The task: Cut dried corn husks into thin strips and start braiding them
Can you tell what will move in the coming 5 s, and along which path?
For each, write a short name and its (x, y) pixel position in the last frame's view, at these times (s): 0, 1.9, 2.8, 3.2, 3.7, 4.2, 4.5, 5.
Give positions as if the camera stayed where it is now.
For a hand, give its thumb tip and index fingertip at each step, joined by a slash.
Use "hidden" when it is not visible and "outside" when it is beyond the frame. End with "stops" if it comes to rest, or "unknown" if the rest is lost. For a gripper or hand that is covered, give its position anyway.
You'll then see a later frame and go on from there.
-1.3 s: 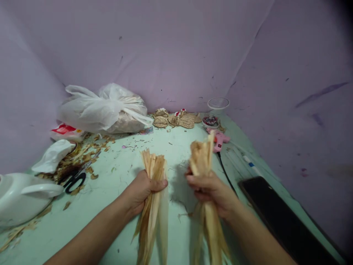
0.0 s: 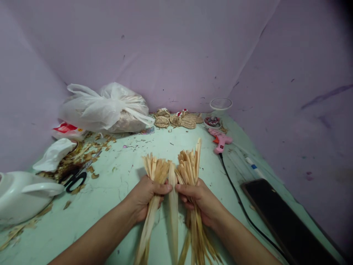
bunch of wide dried corn husks: (153, 202) (131, 188) (162, 209) (155, 207) (155, 204) (157, 204) (159, 207) (158, 203)
bundle of thin corn husk strips: (194, 202) (212, 199) (195, 205) (197, 205) (199, 202) (199, 205) (198, 207) (192, 207)
left hand: (175, 190)/(172, 182) (151, 170)/(149, 168) (185, 201)/(186, 183) (177, 193)/(170, 189) (174, 184)/(177, 184) (172, 179)/(177, 184) (179, 195)/(179, 182) (179, 188)/(176, 175)
right hand: (175, 187)/(177, 186) (203, 179)/(198, 173) (177, 183)/(181, 181) (181, 179)/(184, 179) (185, 171)/(187, 178) (183, 178)/(185, 178) (183, 180)/(185, 179) (172, 189)/(175, 186)

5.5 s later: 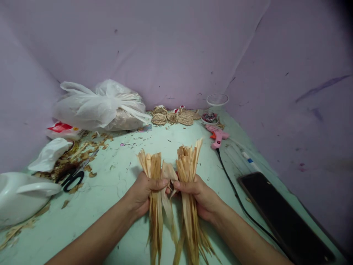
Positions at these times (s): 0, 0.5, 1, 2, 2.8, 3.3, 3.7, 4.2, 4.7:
bunch of wide dried corn husks: (156, 200) (146, 194) (154, 199) (153, 199) (154, 200) (152, 200) (153, 201) (159, 204) (154, 201)
bundle of thin corn husk strips: (189, 200) (227, 191) (190, 201) (184, 200) (189, 199) (188, 201) (188, 199) (194, 200) (191, 198)
left hand: (172, 183)/(170, 180) (158, 169)/(155, 167) (172, 180)/(170, 173) (166, 178)/(171, 181) (175, 185)/(170, 183) (172, 190)/(170, 186) (170, 186)/(168, 183) (177, 184)/(178, 188) (176, 182)/(170, 183)
right hand: (173, 184)/(172, 182) (223, 158)/(217, 149) (176, 168)/(177, 176) (174, 172)/(170, 184) (170, 179)/(167, 182) (170, 182)/(168, 183) (176, 174)/(173, 177) (174, 178)/(182, 186) (172, 179)/(173, 177)

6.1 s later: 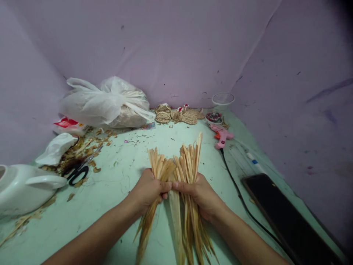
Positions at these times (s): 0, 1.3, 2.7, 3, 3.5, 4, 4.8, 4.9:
bunch of wide dried corn husks: (154, 197) (134, 179) (161, 198) (159, 196) (154, 195) (145, 185) (156, 197) (156, 197)
bundle of thin corn husk strips: (190, 200) (212, 194) (196, 196) (196, 194) (199, 196) (275, 180) (194, 197) (194, 198)
left hand: (173, 186)/(169, 186) (151, 162)/(149, 160) (179, 181)/(181, 174) (176, 178)/(178, 171) (172, 176)/(169, 172) (160, 169)/(160, 166) (180, 179)/(181, 174) (181, 181)/(182, 176)
right hand: (173, 184)/(170, 185) (211, 181)/(200, 174) (181, 171)/(181, 173) (182, 169)/(181, 171) (185, 166)/(192, 177) (307, 197)/(264, 213) (176, 178)/(181, 176) (176, 179)/(181, 176)

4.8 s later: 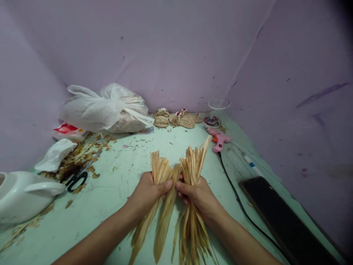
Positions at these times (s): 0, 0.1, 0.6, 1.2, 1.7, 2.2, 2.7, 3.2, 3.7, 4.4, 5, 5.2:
bunch of wide dried corn husks: (154, 202) (155, 203) (153, 202) (153, 206) (152, 204) (138, 188) (155, 205) (151, 202) (152, 201) (151, 202) (127, 187) (130, 188)
bundle of thin corn husk strips: (192, 202) (192, 203) (191, 203) (189, 204) (192, 205) (224, 193) (193, 206) (192, 203) (191, 201) (189, 204) (225, 195) (215, 195)
left hand: (178, 184)/(179, 179) (179, 186)/(180, 181) (175, 187)/(175, 177) (179, 188)/(177, 182) (177, 189)/(172, 188) (159, 170)/(154, 170) (178, 192)/(176, 189) (175, 189)/(169, 188) (172, 191)/(170, 192) (170, 194)/(164, 195) (147, 164)/(143, 164) (154, 169)/(150, 172)
right hand: (174, 183)/(180, 180) (174, 184)/(179, 181) (173, 185)/(176, 180) (171, 191)/(172, 183) (177, 190)/(174, 180) (220, 172)/(199, 159) (173, 184)/(179, 187) (174, 183)/(181, 187) (174, 184)/(176, 189) (174, 195)/(179, 193) (220, 169)/(215, 162) (208, 176)/(200, 168)

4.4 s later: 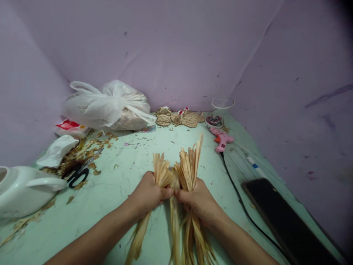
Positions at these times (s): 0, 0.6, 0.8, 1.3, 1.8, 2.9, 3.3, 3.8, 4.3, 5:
bunch of wide dried corn husks: (153, 200) (128, 185) (132, 186) (155, 200) (160, 203) (156, 197) (148, 191) (162, 201) (157, 198) (157, 202)
bundle of thin corn husk strips: (191, 204) (230, 196) (219, 195) (196, 204) (197, 204) (201, 198) (255, 194) (192, 202) (192, 200) (194, 203)
left hand: (172, 193)/(165, 194) (149, 162)/(145, 162) (157, 168)/(152, 170) (181, 189)/(176, 181) (181, 185)/(180, 180) (175, 182)/(172, 181) (165, 174)/(162, 169) (179, 185)/(180, 176) (179, 188)/(177, 183) (180, 189)/(176, 187)
right hand: (176, 194)/(181, 192) (224, 170)/(219, 162) (212, 176)/(203, 168) (183, 186)/(181, 180) (182, 181)/(186, 185) (189, 180)/(187, 177) (251, 166)/(239, 151) (174, 187)/(173, 176) (173, 186)/(177, 181) (178, 190)/(174, 182)

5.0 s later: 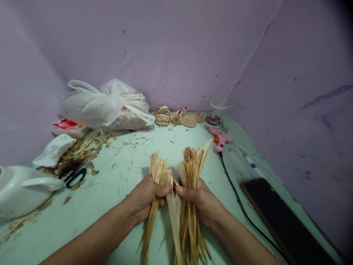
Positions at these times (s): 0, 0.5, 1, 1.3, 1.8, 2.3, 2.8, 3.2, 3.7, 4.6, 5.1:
bunch of wide dried corn husks: (155, 202) (133, 177) (140, 184) (150, 195) (154, 198) (162, 202) (163, 204) (160, 202) (158, 200) (146, 187) (161, 200)
bundle of thin corn husk strips: (191, 203) (225, 198) (200, 202) (190, 205) (187, 204) (194, 204) (195, 203) (195, 202) (192, 204) (227, 197) (193, 206)
left hand: (178, 188)/(175, 186) (153, 164)/(148, 165) (164, 177)/(160, 177) (180, 188)/(174, 184) (184, 190)/(175, 187) (177, 182)/(180, 181) (182, 190)/(184, 183) (178, 188)/(177, 180) (180, 188)/(176, 180) (163, 169)/(158, 169) (179, 180)/(177, 182)
right hand: (175, 190)/(172, 182) (217, 167)/(211, 161) (194, 183)/(188, 176) (176, 189)/(173, 187) (174, 189)/(170, 182) (176, 183)/(179, 181) (178, 184)/(184, 182) (179, 181)/(186, 180) (173, 188)/(177, 185) (220, 172)/(207, 162) (175, 186)/(177, 181)

